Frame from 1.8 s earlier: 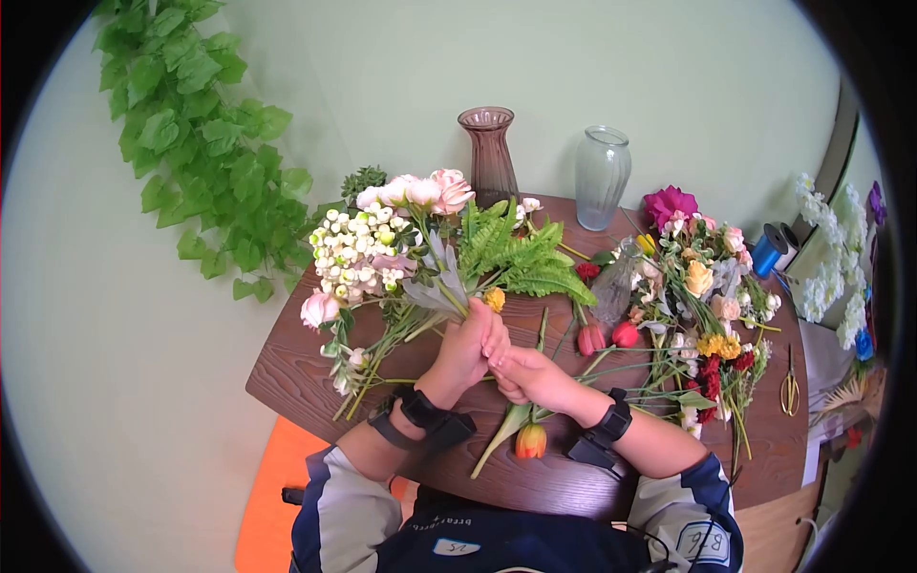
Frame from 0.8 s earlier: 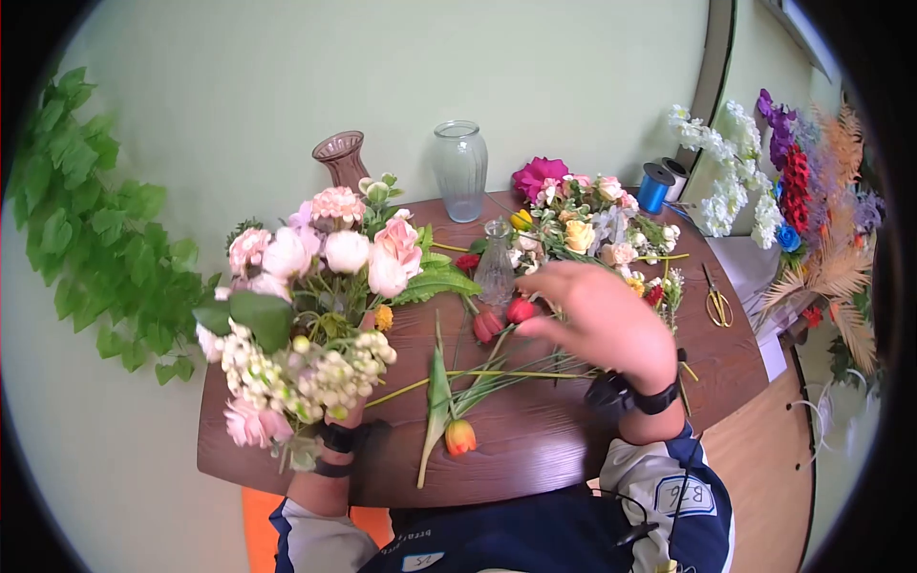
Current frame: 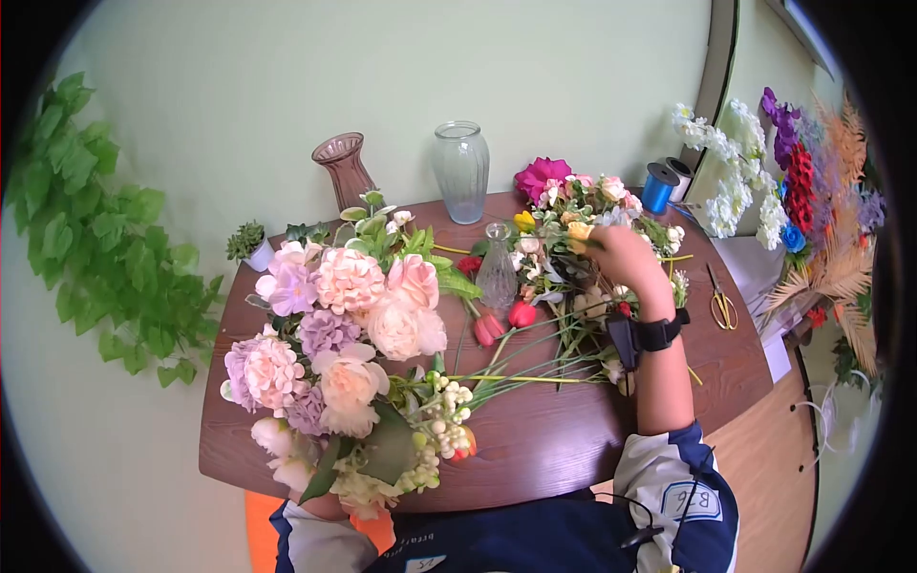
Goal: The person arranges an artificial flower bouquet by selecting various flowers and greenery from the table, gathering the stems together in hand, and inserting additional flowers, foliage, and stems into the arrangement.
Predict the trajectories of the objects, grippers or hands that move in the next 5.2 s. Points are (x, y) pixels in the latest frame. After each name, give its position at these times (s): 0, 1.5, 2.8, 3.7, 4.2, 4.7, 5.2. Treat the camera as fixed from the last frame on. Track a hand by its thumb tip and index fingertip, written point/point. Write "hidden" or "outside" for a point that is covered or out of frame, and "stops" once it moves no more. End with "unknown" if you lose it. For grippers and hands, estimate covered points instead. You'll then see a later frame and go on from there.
pink and lilac flower bouquet: (344, 351) (351, 354) (342, 354) (342, 352) (407, 375) (355, 354) (362, 359)
pale pink-white peony stem: hidden hidden hidden hidden hidden (531, 256) (591, 195)
left hand: (350, 335)/(347, 350) (350, 341)/(347, 353) (344, 330)/(341, 338) (327, 330)/(324, 338) (294, 345)/(291, 353) (318, 329)/(314, 337) (312, 346)/(309, 354)
right hand: (593, 258)/(595, 246) (607, 204)/(600, 204) (587, 224)/(592, 200) (574, 231)/(567, 214) (541, 266)/(543, 233) (533, 279)/(545, 257) (630, 192)/(628, 189)

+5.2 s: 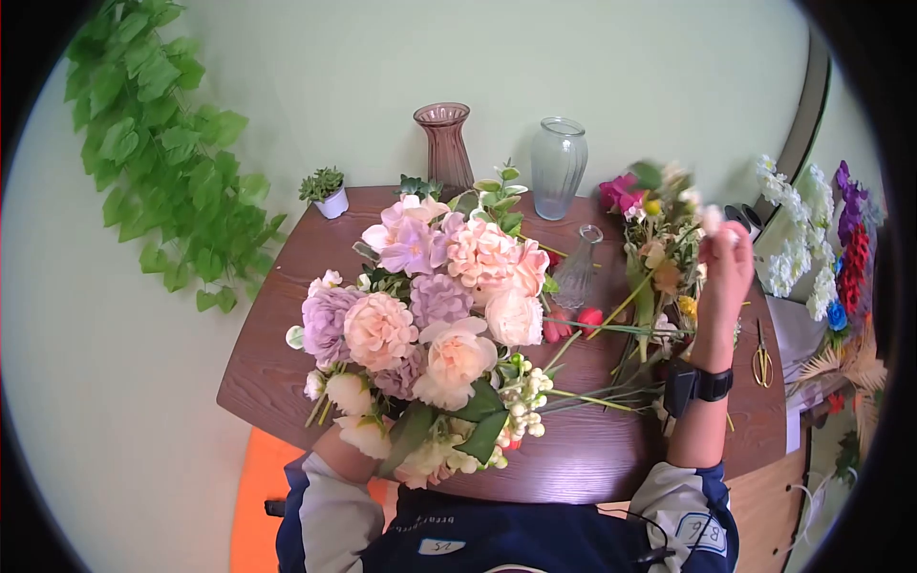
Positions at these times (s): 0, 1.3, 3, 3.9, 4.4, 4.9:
pink and lilac flower bouquet: (430, 327) (424, 318) (353, 270) (346, 269) (352, 270) (338, 255)
pale pink-white peony stem: (685, 222) (639, 236) (641, 290) (590, 289) (557, 369) (597, 269)
white berry sprig with brown stem: hidden (613, 272) (613, 288) (563, 280) (544, 337) (568, 273)
left hand: (380, 302)/(376, 309) (435, 296)/(433, 304) (432, 289)/(439, 296) (427, 279)/(421, 307) (435, 286)/(424, 304) (428, 279)/(422, 309)
right hand: (720, 229)/(718, 225) (664, 251)/(666, 239) (719, 273)/(714, 266) (681, 266)/(663, 261) (599, 329)/(594, 334) (639, 272)/(640, 268)

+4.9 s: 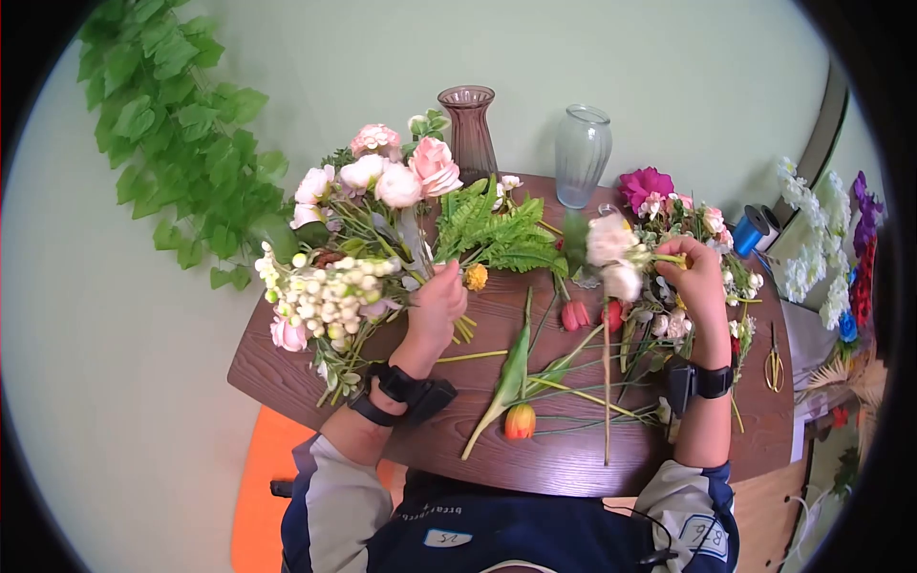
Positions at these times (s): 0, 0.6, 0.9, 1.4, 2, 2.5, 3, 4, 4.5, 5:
pink and lilac flower bouquet: (358, 232) (376, 216) (389, 214) (417, 214) (388, 193) (482, 281) (483, 288) (450, 280) (451, 292) (447, 296)
pale pink-white peony stem: (619, 258) (576, 322) (553, 321) (532, 348) (656, 282) (706, 315) (586, 317) (527, 276) (535, 285) (528, 302)
white berry sprig with brown stem: (590, 261) (572, 288) (559, 282) (522, 295) (480, 264) hidden hidden hidden hidden hidden
left hand: (449, 259)/(442, 290) (459, 258)/(445, 292) (468, 265)/(452, 296) (499, 291)/(506, 266) (465, 268)/(454, 243) (477, 261)/(459, 225) (489, 266)/(475, 231) (493, 285)/(482, 251) (491, 300)/(483, 267) (488, 313)/(480, 281)
right hand: (661, 264)/(662, 260) (602, 328)/(601, 318) (572, 322)/(571, 313) (558, 344)/(543, 329) (652, 284)/(652, 276) (708, 300)/(675, 258) (568, 317)/(561, 295) (630, 295)/(626, 251) (542, 393)/(524, 345) (556, 356)/(535, 321)

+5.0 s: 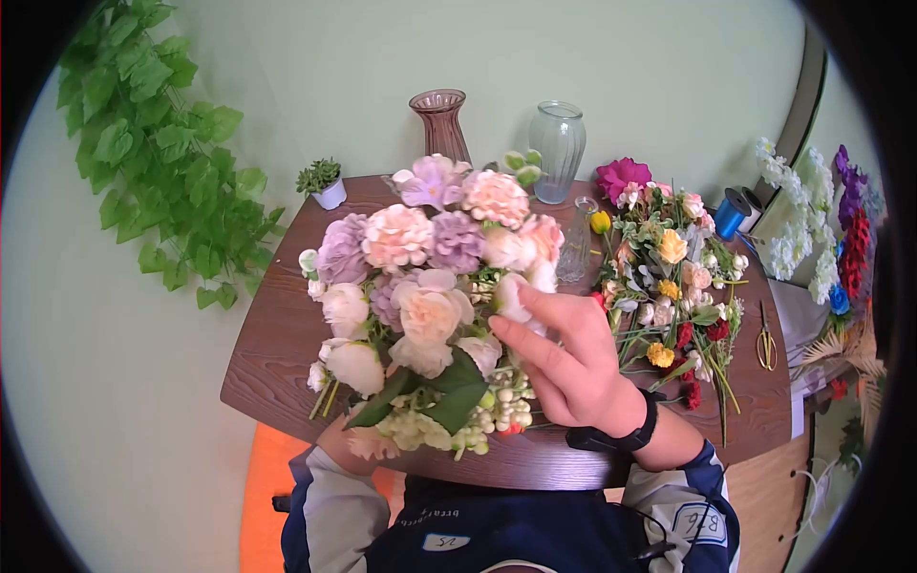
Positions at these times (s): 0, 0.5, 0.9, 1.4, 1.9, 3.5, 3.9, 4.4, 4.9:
pink and lilac flower bouquet: (430, 301) (448, 300) (454, 299) (445, 300) (445, 306) (525, 330) (635, 227) (670, 67) (628, 76)
pale pink-white peony stem: (509, 301) (529, 307) (519, 311) (516, 307) (511, 314) hidden hidden hidden hidden
left hand: (471, 314)/(461, 283) (474, 324)/(465, 293) (475, 331)/(469, 300) (473, 341)/(466, 311) (477, 348)/(473, 319) (498, 357)/(499, 327) (520, 334)/(512, 330) (500, 310)/(476, 328) (508, 300)/(495, 302)
right hand: (537, 353)/(511, 319) (542, 331)/(544, 310) (527, 364)/(531, 329) (534, 357)/(540, 277) (527, 361)/(512, 305) (568, 325)/(550, 314) (573, 277)/(572, 263) (624, 103)/(631, 114) (610, 131)/(609, 113)

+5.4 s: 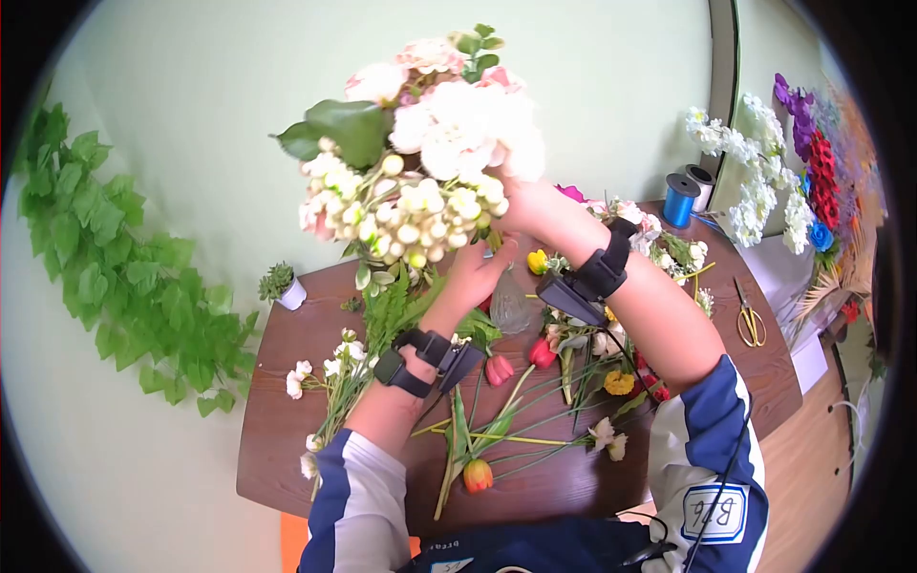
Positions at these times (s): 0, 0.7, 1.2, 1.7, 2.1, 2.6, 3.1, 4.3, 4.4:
pink and lilac flower bouquet: (423, 165) (455, 172) (481, 202) (487, 214) (481, 219) (481, 224) (477, 212) (500, 190) (503, 182)
small clear glass bud vase: (509, 301) (511, 305) (516, 311) (518, 316) (516, 317) (512, 315) (507, 313) (522, 289) (528, 287)
left hand: (509, 248)/(501, 232) (523, 259)/(523, 256) (515, 275)/(507, 249) (518, 286)/(517, 269) (515, 291)/(509, 272) (523, 289)/(520, 286) (517, 286)/(514, 284) (545, 261)/(535, 266) (551, 258)/(542, 262)
right hand: (468, 208)/(447, 159) (501, 236)/(483, 194) (509, 253)/(498, 227) (494, 273)/(485, 253) (507, 278)/(493, 262) (496, 301)/(526, 256) (510, 300)/(514, 282) (509, 364)/(524, 353) (506, 371)/(519, 359)

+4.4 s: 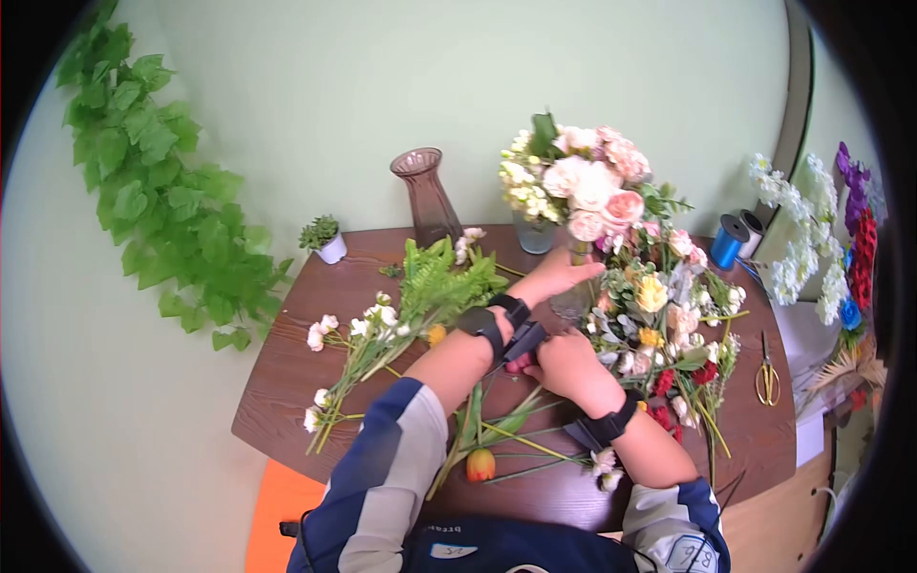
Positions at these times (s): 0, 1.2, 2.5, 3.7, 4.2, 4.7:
large clear ribbed glass vase: (536, 232) (538, 220) (527, 329) (515, 304) stops
dusky pink tulip: (517, 362) (523, 347) (574, 303) (736, 292) (708, 338) (400, 240)
left hand: (599, 268)/(589, 270) (532, 191)/(528, 170) (521, 287)/(513, 285) (518, 295)/(510, 289) (535, 448)/(544, 411) (479, 390)/(465, 390)
right hand: (532, 369)/(547, 359) (536, 357)/(551, 343) (588, 298)/(591, 295) (764, 276)/(755, 266) (729, 321)/(708, 309) (528, 410)/(534, 353)

